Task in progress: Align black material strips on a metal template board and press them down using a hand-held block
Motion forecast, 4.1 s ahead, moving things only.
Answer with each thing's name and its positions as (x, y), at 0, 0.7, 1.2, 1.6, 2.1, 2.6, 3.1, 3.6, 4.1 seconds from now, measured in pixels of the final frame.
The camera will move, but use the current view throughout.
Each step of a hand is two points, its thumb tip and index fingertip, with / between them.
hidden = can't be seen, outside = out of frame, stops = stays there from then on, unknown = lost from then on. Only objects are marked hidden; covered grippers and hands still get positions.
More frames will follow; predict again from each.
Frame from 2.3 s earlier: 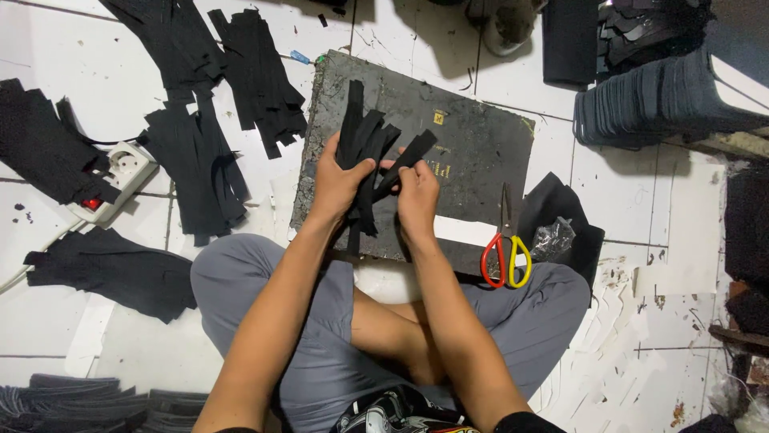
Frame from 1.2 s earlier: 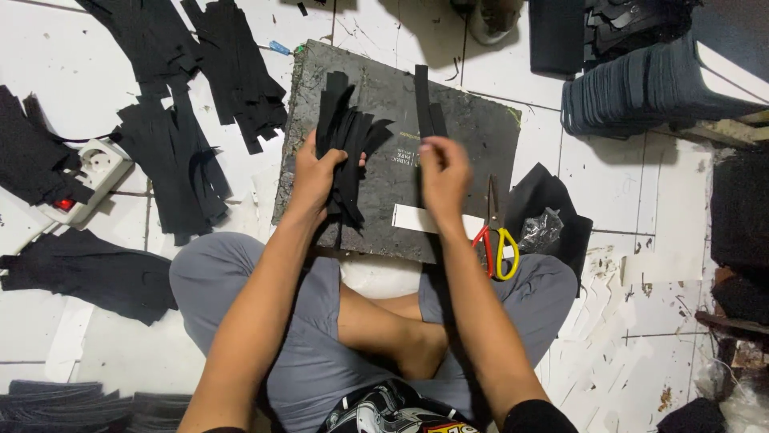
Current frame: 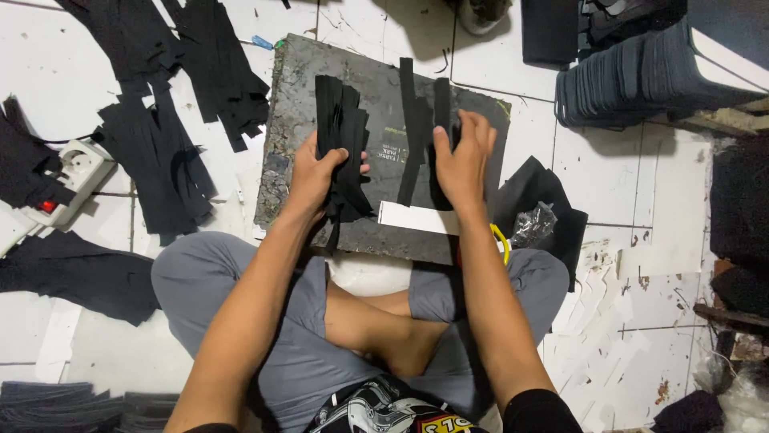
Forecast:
bundle of black strips: (342, 144) (350, 155) (341, 150) (353, 152) (345, 151) (350, 152) (344, 147) (349, 149) (352, 167)
left hand: (349, 152)/(345, 137) (358, 159)/(355, 150) (353, 154)/(348, 146) (367, 157)/(355, 148) (363, 153)/(353, 144) (372, 162)/(356, 148) (367, 157)/(352, 142) (370, 164)/(357, 154) (351, 168)/(361, 174)
right hand: (435, 131)/(451, 117) (394, 152)/(399, 147) (397, 159)/(405, 152) (375, 147)/(377, 154) (383, 147)/(379, 152) (377, 148)/(388, 148) (438, 136)/(446, 130) (410, 148)/(410, 139) (393, 169)/(393, 165)

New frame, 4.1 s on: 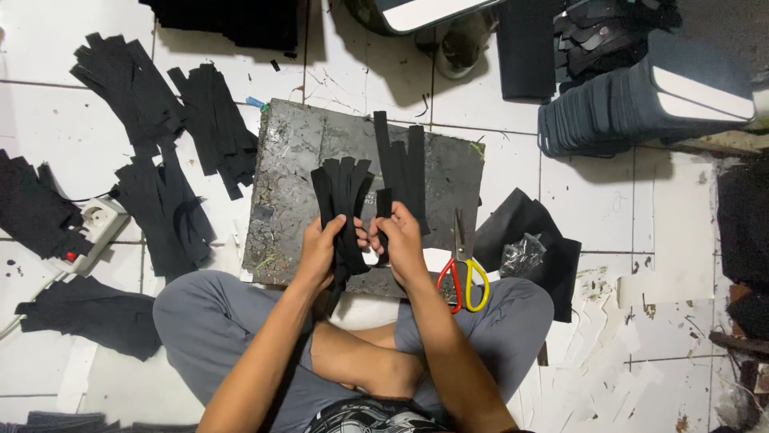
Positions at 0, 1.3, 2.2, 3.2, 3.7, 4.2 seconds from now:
bundle of black strips: (342, 216) (338, 239) (328, 245) (326, 255) (336, 253) (341, 249)
left hand: (341, 218)/(352, 223) (349, 237)/(351, 240) (339, 237)/(341, 244) (324, 241)/(339, 241) (334, 245)/(350, 247) (344, 242)/(352, 253)
right hand: (378, 218)/(379, 214) (357, 227)/(352, 218) (380, 215)/(384, 217) (368, 218)/(367, 224) (369, 215)/(369, 218) (387, 199)/(389, 211)

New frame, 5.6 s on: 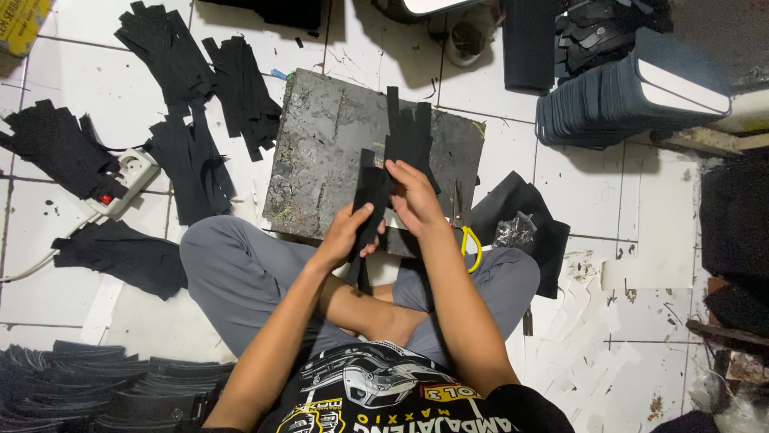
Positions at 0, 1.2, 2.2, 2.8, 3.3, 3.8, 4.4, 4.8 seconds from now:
bundle of black strips: (369, 207) (341, 206) (347, 197) (352, 201) (343, 206) (351, 210) (351, 197) (362, 192)
left hand: (368, 203)/(373, 210) (332, 180)/(342, 190) (351, 193)/(346, 188) (354, 193)/(349, 187) (346, 193)/(346, 189) (345, 193)/(345, 181) (366, 205)/(366, 202) (367, 205)/(372, 205)
right hand: (388, 164)/(389, 168) (350, 225)/(363, 213) (372, 214)/(375, 213) (377, 215)/(377, 215) (417, 181)/(422, 182) (365, 230)/(373, 212) (378, 214)/(382, 210) (404, 195)/(408, 183)

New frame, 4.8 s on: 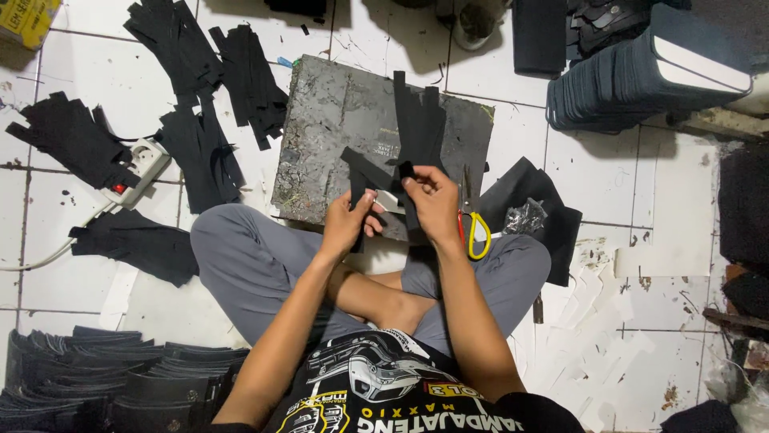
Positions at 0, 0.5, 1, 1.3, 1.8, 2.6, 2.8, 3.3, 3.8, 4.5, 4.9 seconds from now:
bundle of black strips: (364, 183) (419, 138) (410, 127) (405, 145) (343, 166) (335, 168) (335, 170) (336, 169) (338, 169) stops
black strip: hidden (331, 143) (335, 133) (322, 159) stops
black strip: hidden hidden hidden hidden hidden (419, 160) (420, 149) (414, 132) stops
thin curved black strip: hidden hidden hidden hidden hidden hidden (432, 158) (423, 145) (441, 149) stops
black strip: hidden hidden hidden hidden hidden (373, 200) (373, 199) (373, 196) (376, 193) (425, 147) (425, 147)
left hand: (369, 196)/(374, 196) (334, 170)/(311, 136) (339, 177)/(339, 162) (357, 182)/(361, 174) (352, 166)/(355, 175) (346, 164)/(348, 164) (346, 174)/(346, 172) (349, 173)/(354, 175) (360, 174)/(360, 179) (353, 176)/(360, 178) (362, 181)/(358, 181)
right hand: (406, 185)/(410, 173) (412, 164)/(442, 148) (406, 157)/(429, 128) (400, 156)/(416, 141) (361, 184)/(363, 168) (414, 156)/(418, 158) (415, 147)/(427, 149) (427, 164)/(431, 159) (378, 184)/(384, 170) (406, 159)/(413, 152) (384, 173)/(381, 178)

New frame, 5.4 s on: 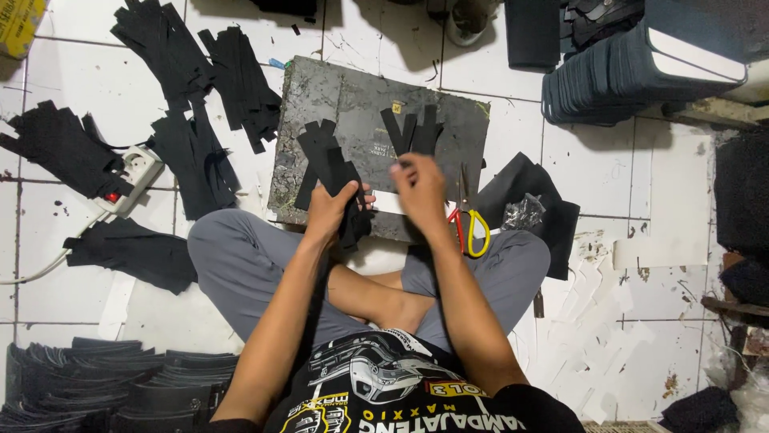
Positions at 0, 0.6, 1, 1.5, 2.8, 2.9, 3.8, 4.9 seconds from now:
bundle of black strips: (336, 178) (338, 174) (352, 178) (347, 184) (349, 187) (345, 186) (355, 177) (344, 185)
left hand: (355, 182)/(363, 180) (356, 186)/(367, 182) (371, 190)/(376, 209) (352, 185)/(373, 189) (346, 190)/(365, 200) (343, 187)/(364, 197) (371, 197)/(370, 217) (363, 192)/(364, 200)
right hand: (394, 171)/(400, 162) (424, 149)/(439, 134) (367, 168)/(367, 161) (421, 150)/(429, 141) (370, 164)/(364, 168) (375, 161)/(370, 164) (350, 180)/(364, 157) (359, 187)/(364, 178)

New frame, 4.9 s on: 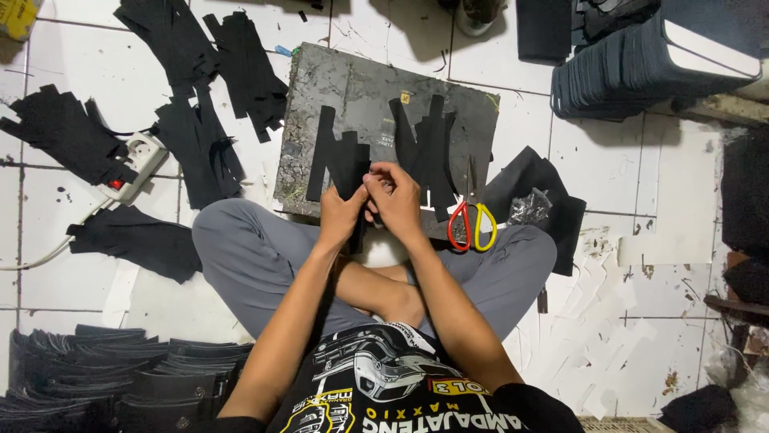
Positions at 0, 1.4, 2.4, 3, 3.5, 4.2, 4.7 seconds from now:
bundle of black strips: (348, 178) (330, 168) (334, 170) (341, 175) (351, 176) (356, 195) (346, 193)
left hand: (368, 185)/(368, 193) (356, 174)/(361, 188) (342, 178)/(355, 178) (360, 181)/(365, 187) (365, 183)/(372, 187) (363, 198)/(377, 200) (350, 183)/(359, 192)
right hand: (364, 181)/(369, 171) (365, 160)/(363, 166) (422, 138)/(426, 129) (392, 151)/(396, 141) (370, 169)/(374, 156) (368, 167)/(368, 179) (412, 142)/(419, 166)

